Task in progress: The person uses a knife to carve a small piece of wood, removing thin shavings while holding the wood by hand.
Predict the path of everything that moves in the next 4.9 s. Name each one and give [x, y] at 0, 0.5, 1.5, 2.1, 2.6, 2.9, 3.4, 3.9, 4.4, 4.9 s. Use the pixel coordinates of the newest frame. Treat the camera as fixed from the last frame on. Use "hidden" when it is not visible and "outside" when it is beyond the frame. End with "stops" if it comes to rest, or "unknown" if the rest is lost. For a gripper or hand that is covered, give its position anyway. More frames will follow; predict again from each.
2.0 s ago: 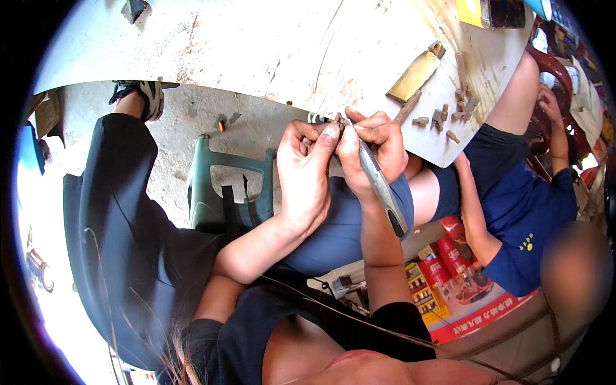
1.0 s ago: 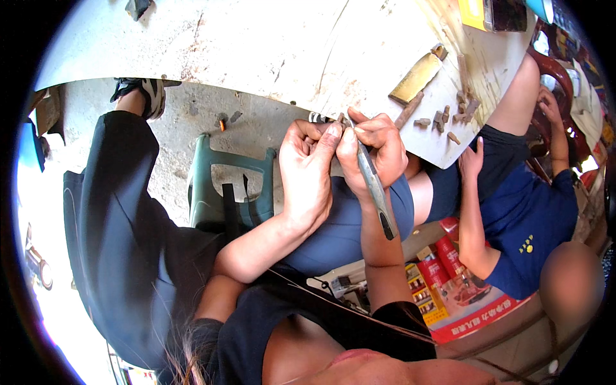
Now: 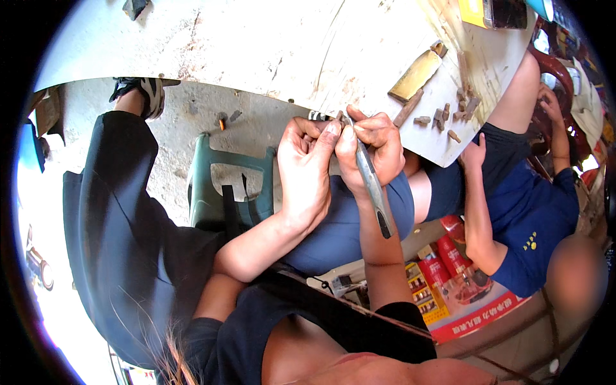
grey metal carving knife: [370, 176] [370, 177] [372, 176] [375, 174] [375, 174] [384, 175] [377, 174] stops

